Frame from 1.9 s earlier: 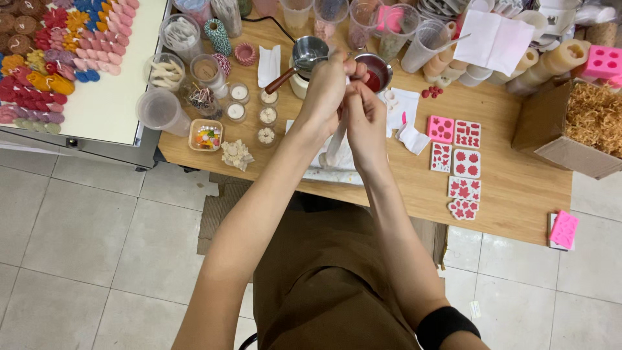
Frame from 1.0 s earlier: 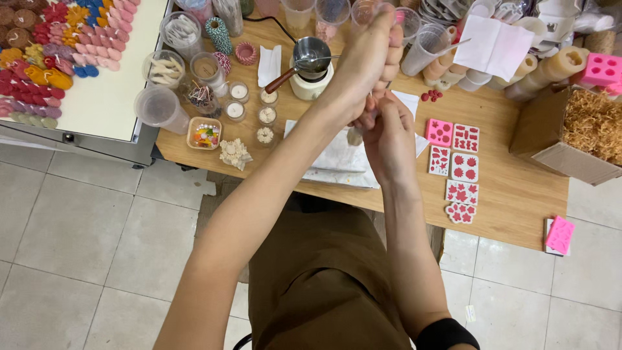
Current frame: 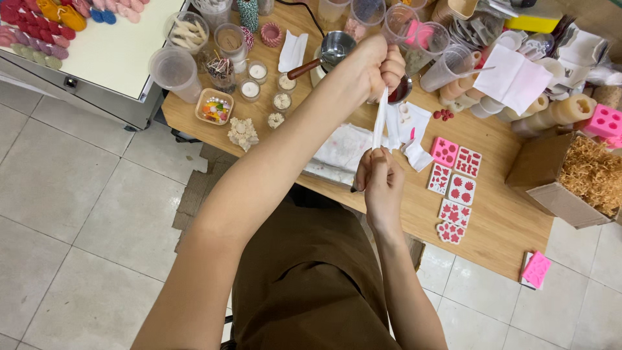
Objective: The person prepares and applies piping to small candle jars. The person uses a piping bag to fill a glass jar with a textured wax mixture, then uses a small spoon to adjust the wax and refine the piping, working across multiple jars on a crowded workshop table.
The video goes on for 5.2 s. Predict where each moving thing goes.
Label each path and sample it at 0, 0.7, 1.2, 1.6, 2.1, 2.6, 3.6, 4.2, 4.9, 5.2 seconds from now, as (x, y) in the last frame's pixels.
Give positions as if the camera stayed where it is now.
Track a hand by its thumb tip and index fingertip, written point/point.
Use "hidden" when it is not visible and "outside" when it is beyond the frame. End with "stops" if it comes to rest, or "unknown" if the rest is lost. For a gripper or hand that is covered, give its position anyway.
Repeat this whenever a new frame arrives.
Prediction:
piping bag with metal tip: (375, 151) (403, 131) (379, 140) (356, 164) (357, 177) (349, 171) (270, 106) (255, 102) (259, 85) (252, 62)
small steel saucepan with wooden handle: (336, 49) (336, 49) (336, 49) (336, 49) (336, 49) (336, 49) (336, 49) (330, 70) (332, 38) outside
steel pot of red wax: (400, 88) (400, 88) (400, 88) (400, 88) (400, 88) (400, 88) (400, 88) (379, 97) (392, 77) (368, 67)
left hand: (394, 43)/(379, 52) (421, 95)/(428, 120) (390, 87)/(393, 110) (362, 115)/(354, 114) (369, 118)/(362, 125) (357, 104)/(347, 106) (283, 80)/(282, 99) (286, 94)/(278, 100) (286, 70)/(285, 84) (272, 42)/(276, 58)
right hand: (378, 152)/(372, 172) (411, 129)/(396, 128) (387, 143)/(374, 147) (364, 169)/(351, 177) (371, 183)/(353, 189) (359, 173)/(353, 191) (382, 134)/(372, 134) (381, 139)/(374, 146) (403, 124)/(390, 131) (377, 112)/(363, 117)

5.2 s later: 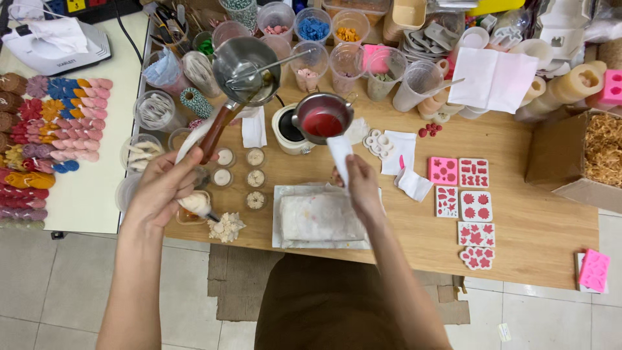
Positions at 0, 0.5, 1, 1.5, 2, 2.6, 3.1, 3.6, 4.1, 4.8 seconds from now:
piping bag with metal tip: (185, 180) (202, 205) (272, 218) (304, 190) (305, 182) (317, 182) (343, 170) (342, 199) (369, 198) (435, 205)
small steel saucepan with wooden handle: (246, 71) (268, 94) (342, 118) (359, 126) (353, 134) (355, 136) (358, 130) stops
steel pot of red wax: (323, 118) (297, 120) (291, 129) stops
left hand: (199, 152)/(213, 159) (218, 175)/(234, 182) (296, 180)/(305, 186) (330, 164)/(332, 172) (330, 160)/(330, 171) (334, 150)/(331, 162) (357, 123)/(373, 141) (360, 139)/(379, 146) (273, 242)/(283, 229) (239, 182)/(231, 163)
right hand: (350, 156)/(337, 163) (287, 161)/(279, 160) (318, 175)/(319, 163) (404, 176)/(402, 171) (379, 177)/(394, 153) (377, 181)/(393, 156) (355, 176)/(343, 171) (346, 192)/(330, 210) (383, 177)/(376, 198) (463, 193)/(445, 208)

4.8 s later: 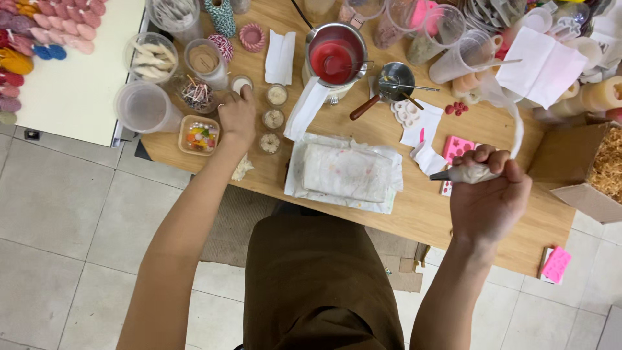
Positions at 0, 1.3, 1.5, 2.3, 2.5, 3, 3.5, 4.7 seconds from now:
piping bag with metal tip: (483, 171) (520, 196) (475, 181) (392, 156) (393, 158) (401, 144) (407, 157) (441, 198)
small glass candle jar: (236, 110) (358, 174) (359, 180) (356, 182) (356, 182) (356, 182) (357, 179) (390, 204)
left hand: (245, 118)/(241, 93) (355, 183)/(355, 158) (368, 190)/(355, 155) (436, 84)/(431, 100) (430, 88)/(435, 99) (399, 86)/(402, 97) (364, 190)/(348, 161) (386, 215)/(374, 178)
right hand: (516, 164)/(495, 175) (560, 194)/(529, 211) (505, 173)/(484, 185) (403, 149)/(390, 166) (401, 153)/(394, 171) (420, 122)/(407, 150) (432, 131)/(416, 157) (484, 180)/(450, 209)

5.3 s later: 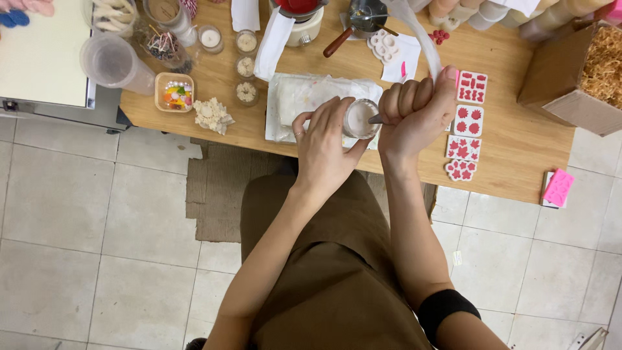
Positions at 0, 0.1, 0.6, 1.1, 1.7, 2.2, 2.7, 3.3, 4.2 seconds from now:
piping bag with metal tip: (413, 105) (419, 102) (421, 108) (420, 109) (431, 112) (435, 114) stops
small glass candle jar: (361, 120) (360, 118) (363, 124) (364, 129) (366, 132) (367, 131) (365, 133) (367, 135) (369, 139)
left hand: (366, 139)/(350, 98) (366, 138)/(348, 96) (369, 144)/(339, 113) (371, 150)/(343, 117) (356, 157)/(360, 109) (341, 131)/(353, 111) (337, 121)/(356, 112) (347, 149)/(368, 116) (341, 125)/(376, 120)
right hand: (458, 72)/(430, 119) (467, 69)/(436, 119) (471, 74)/(438, 127) (471, 77)/(439, 126) (483, 78)/(452, 131) (492, 79)/(453, 133) (489, 80)/(453, 132) (493, 83)/(458, 135) (495, 85)/(459, 135)

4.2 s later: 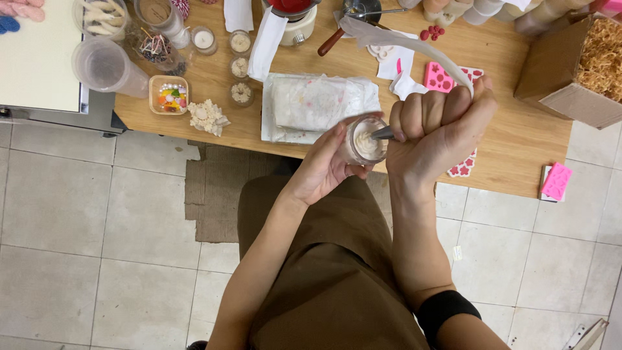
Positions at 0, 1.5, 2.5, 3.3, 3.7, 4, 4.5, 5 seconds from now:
piping bag with metal tip: (434, 115) (434, 117) (429, 121) (467, 135) (465, 131) (446, 101) (398, 84) (356, 76)
small glass candle jar: (366, 140) (356, 142) (360, 149) (349, 152) (354, 145) (338, 121) (325, 116) (329, 115)
left hand: (338, 126)/(373, 120) (330, 117)/(363, 150) (340, 119)/(364, 151) (355, 176)/(348, 127) (363, 170)/(345, 117) (352, 142)/(329, 105) (335, 132)/(317, 103) outside/(364, 33)
right hand: (492, 81)/(457, 133) (494, 84)/(457, 134) (494, 79)/(451, 145) (561, 103)/(496, 152) (568, 94)/(487, 150) (508, 75)/(457, 110) (427, 60)/(405, 66) (363, 54)/(343, 77)

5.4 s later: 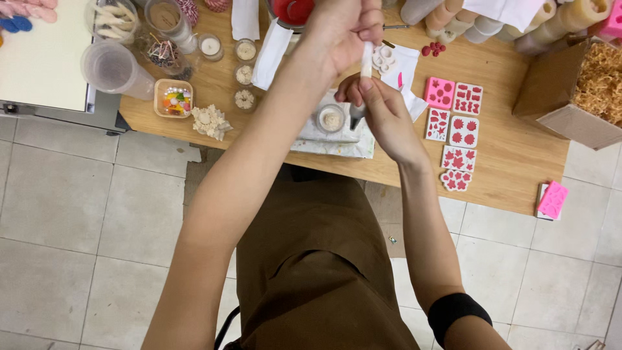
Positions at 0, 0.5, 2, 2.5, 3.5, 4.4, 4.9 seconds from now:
piping bag with metal tip: (363, 86) (366, 79) (440, 93) (443, 92) (448, 76) (382, 65) (353, 79)
small glass candle jar: (330, 119) (330, 119) (255, 84) (221, 72) (227, 89) stops
small glass candle jar: (210, 47) (210, 47) (210, 47) (210, 47) (211, 28) (328, 109) (332, 116)
left hand: outside/(355, 2) (407, 13)/(397, 29) (266, 100)/(245, 65) (220, 85)/(220, 53) (213, 39)/(217, 28) (335, 128)/(332, 87) (360, 63)/(364, 63)
right hand: (365, 77)/(354, 102) (373, 69)/(361, 73) (475, 68)/(455, 103) (476, 71)/(456, 107) (494, 56)/(462, 92) (404, 42)/(389, 74) (363, 73)/(344, 76)

